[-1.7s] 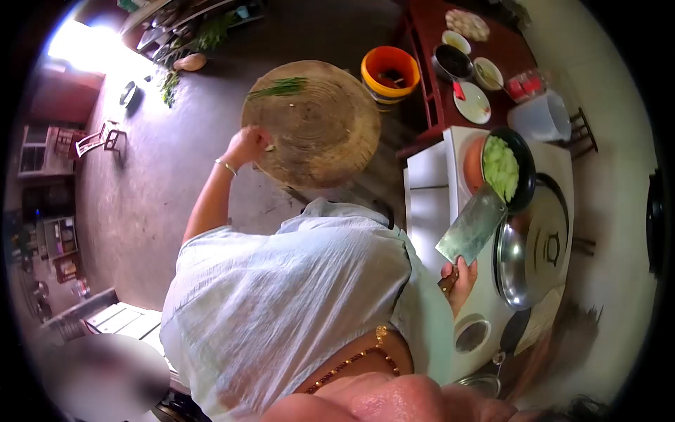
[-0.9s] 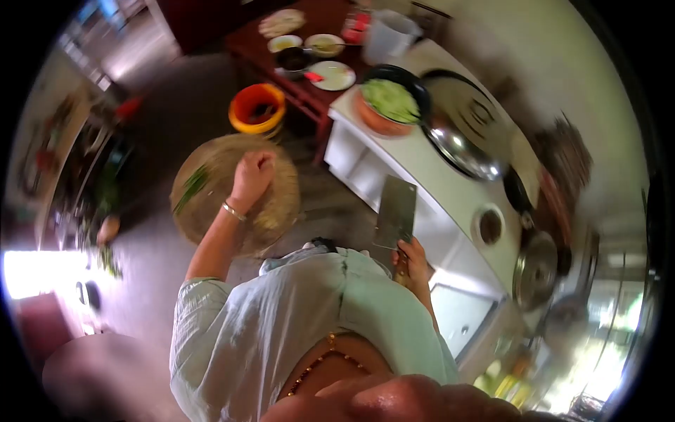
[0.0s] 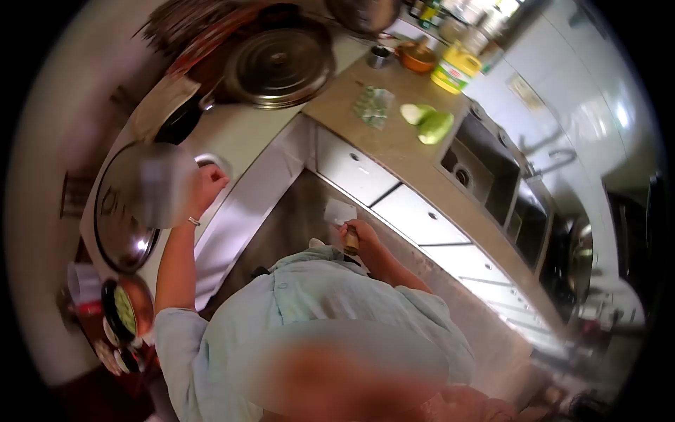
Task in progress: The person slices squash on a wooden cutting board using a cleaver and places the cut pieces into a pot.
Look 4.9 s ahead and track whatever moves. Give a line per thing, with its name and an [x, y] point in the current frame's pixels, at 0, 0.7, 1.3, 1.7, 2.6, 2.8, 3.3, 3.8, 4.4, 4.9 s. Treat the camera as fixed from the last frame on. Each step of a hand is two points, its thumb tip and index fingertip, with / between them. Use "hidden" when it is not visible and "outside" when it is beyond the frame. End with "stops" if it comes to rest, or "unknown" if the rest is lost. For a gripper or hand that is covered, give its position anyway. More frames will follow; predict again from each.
steel cleaver with wooden handle: [342, 215] [389, 296] [378, 305] [414, 277] [404, 200] [394, 190] [267, 188] [195, 355] [212, 410] [216, 415]
tapered piece of peeled green squash: [417, 113] [417, 113] [413, 112] [376, 137] [389, 151] [368, 155] [214, 181] [208, 386] [239, 404] [238, 404]
left hand: [226, 181]/[222, 181] [437, 133]/[429, 116] [433, 138]/[427, 122] [429, 149]/[420, 143] [403, 157]/[397, 137] [384, 140]/[383, 141] [185, 175]/[202, 159] [197, 406]/[197, 397] [227, 420]/[240, 413] [225, 420]/[239, 412]
right hand: [346, 221]/[338, 224] [396, 299]/[393, 298] [385, 305]/[384, 303] [403, 285]/[402, 285] [398, 221]/[398, 219] [393, 214]/[392, 210] [291, 204]/[289, 204] [209, 343]/[209, 340] [207, 394]/[204, 393] [210, 400]/[207, 399]

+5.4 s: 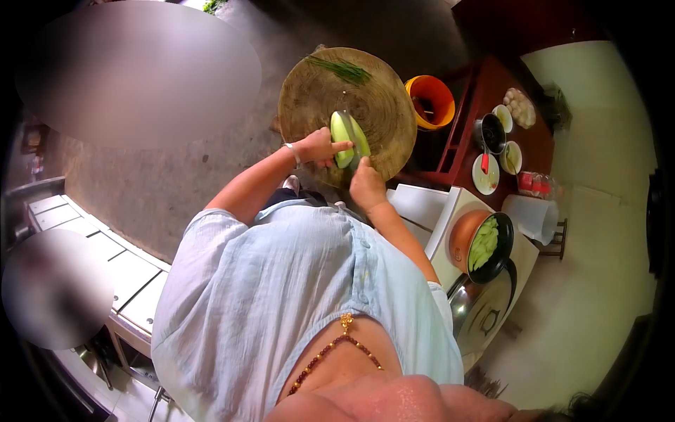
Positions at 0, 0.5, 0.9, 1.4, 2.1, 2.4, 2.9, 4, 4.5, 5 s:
steel cleaver with wooden handle: [353, 139] [344, 150] [349, 148] [361, 143] [364, 139] [358, 137] [357, 145] [352, 137] [346, 136] [339, 136]
tapered piece of peeled green squash: [345, 139] [325, 147] [322, 146] [331, 118] [327, 142] [328, 152] [334, 148] [331, 151] [329, 151] [325, 153]
left hand: [350, 151]/[334, 150] [322, 155]/[322, 147] [317, 158]/[319, 146] [319, 124]/[326, 109] [328, 145]/[332, 120] [325, 158]/[338, 137] [320, 161]/[338, 141] [320, 153]/[342, 145] [318, 154]/[339, 146] [317, 157]/[334, 149]
right hand: [358, 174]/[360, 167] [365, 188]/[365, 180] [368, 181]/[370, 173] [374, 172]/[379, 166] [378, 167]/[382, 160] [372, 168]/[375, 163] [374, 174]/[377, 166] [370, 173]/[371, 164] [364, 170]/[366, 165] [354, 168]/[358, 162]

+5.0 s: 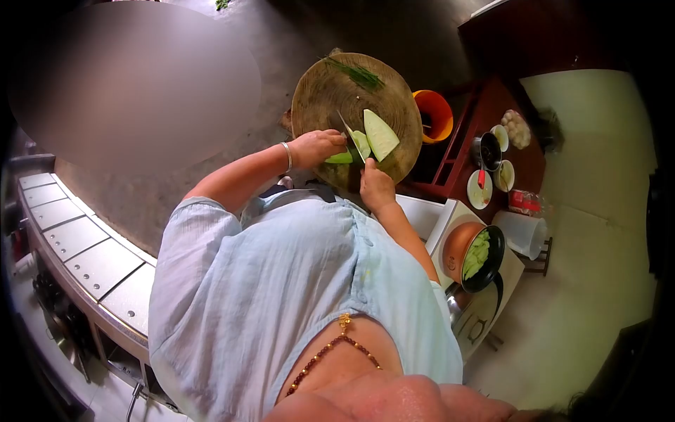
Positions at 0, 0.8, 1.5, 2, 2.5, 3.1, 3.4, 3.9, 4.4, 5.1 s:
tapered piece of peeled green squash: [337, 154] [333, 153] [341, 149] [345, 144] [346, 142] [344, 142] [341, 140] [339, 140] [336, 139] [365, 135]
left hand: [329, 157]/[346, 151] [325, 157]/[339, 153] [329, 153]/[343, 145] [335, 148]/[347, 141] [338, 148]/[348, 140] [335, 146]/[343, 141] [331, 145]/[340, 141] [325, 146]/[336, 141] [321, 146]/[331, 143] [336, 89]/[336, 88]
right hand: [363, 171]/[368, 166] [358, 171]/[364, 167] [368, 176]/[372, 170] [370, 170]/[376, 162] [372, 171]/[378, 166] [371, 173]/[377, 168] [368, 172]/[373, 165] [367, 175]/[372, 163] [362, 177]/[368, 162] [383, 175]/[388, 168]

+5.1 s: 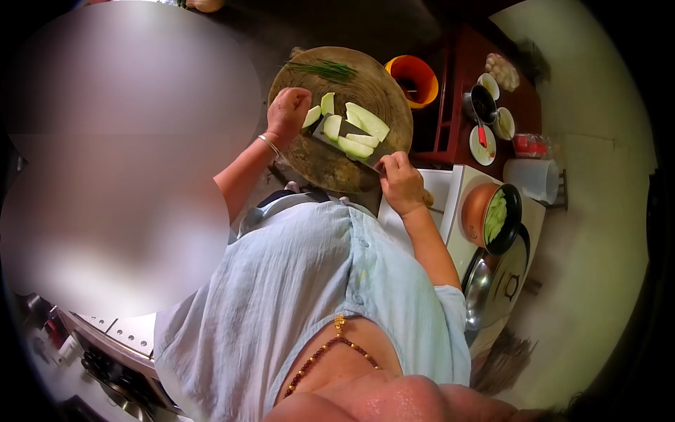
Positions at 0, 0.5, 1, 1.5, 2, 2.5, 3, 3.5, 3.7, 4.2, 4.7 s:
steel cleaver with wooden handle: [350, 146] [377, 143] [397, 182] [373, 180] [329, 131] [341, 132] [337, 134] [328, 130] [324, 130] [317, 132] [329, 131]
tapered piece of peeled green squash: [353, 137] [354, 119] [372, 129] [382, 96] [275, 126] [319, 140] [322, 158] [319, 159] stops
left hand: [308, 98]/[308, 96] [358, 128]/[368, 120] [367, 132]/[384, 118] [375, 102]/[368, 78] [280, 135]/[263, 122] [324, 156]/[308, 132] [319, 165]/[326, 139] [317, 165]/[324, 139] [316, 164]/[324, 139] [316, 164]/[322, 142] [313, 166]/[319, 147]
right hand: [383, 172]/[386, 165] [392, 163]/[391, 158] [421, 215]/[420, 212] [397, 198]/[395, 190] [355, 151]/[355, 145] [362, 162]/[361, 150] [368, 167]/[364, 151] [362, 165]/[357, 149] [359, 164]/[354, 153] [350, 163]/[347, 151] [358, 160]/[356, 147]

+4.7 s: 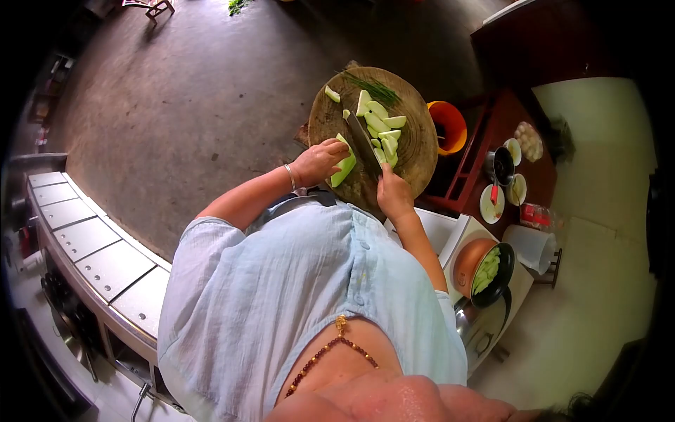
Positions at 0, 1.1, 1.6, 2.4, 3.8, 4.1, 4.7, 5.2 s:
steel cleaver with wooden handle: [363, 143] [357, 156] [359, 160] [362, 163] [353, 172] [365, 165] [391, 181] [408, 209]
tapered piece of peeled green squash: [343, 167] [340, 171] [339, 171] [347, 170] [345, 175] [366, 146] [378, 134] [378, 142]
left hand: [338, 171]/[350, 155] [339, 171]/[345, 161] [337, 174]/[345, 164] [342, 176]/[353, 162] [336, 178]/[342, 175] [344, 167]/[348, 164] [377, 170]/[388, 166] [360, 166]/[379, 125]
right hand: [380, 178]/[382, 166] [370, 193]/[375, 184] [368, 195]/[373, 184] [370, 198]/[375, 188] [362, 204]/[368, 196] [379, 199]/[379, 187] [397, 206]/[395, 191] [400, 229]/[396, 235]

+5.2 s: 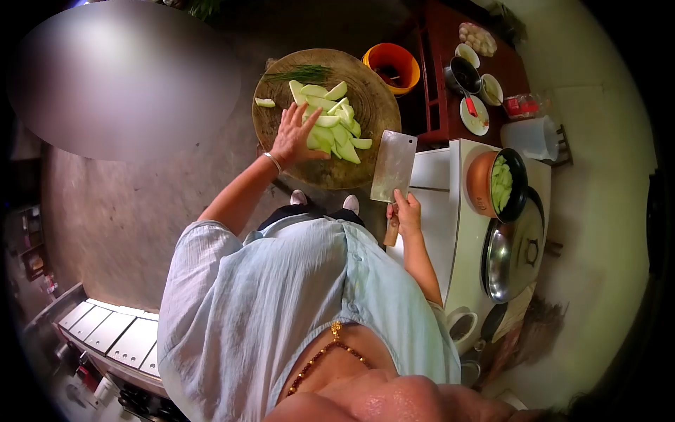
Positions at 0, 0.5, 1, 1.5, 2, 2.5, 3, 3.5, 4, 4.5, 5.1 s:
steel cleaver with wooden handle: [393, 167] [356, 146] [347, 138] [445, 151] [521, 216] [516, 227] [403, 167] [366, 129] [366, 122] [367, 112] [331, 123]
tapered piece of peeled green squash: [328, 122] [333, 119] [338, 126] [439, 138] [525, 184] [502, 184] stops
left hand: [326, 153]/[320, 107] [353, 159]/[347, 120] [354, 150]/[343, 120] [448, 172]/[457, 140] [524, 198]/[530, 177] [487, 127]/[486, 124] [286, 96]/[284, 86] [282, 111]/[286, 95] [327, 117]/[328, 85] [309, 113]/[305, 86] [316, 124]/[315, 95]
right hand: [396, 190]/[395, 197] [355, 167]/[351, 170] [348, 162]/[344, 166] [437, 178]/[431, 181] [518, 229]/[515, 233] [504, 251]/[503, 247] [406, 197]/[401, 199] [367, 152]/[364, 154] [366, 144]/[364, 146] [371, 133]/[369, 137] [339, 145]/[337, 148]

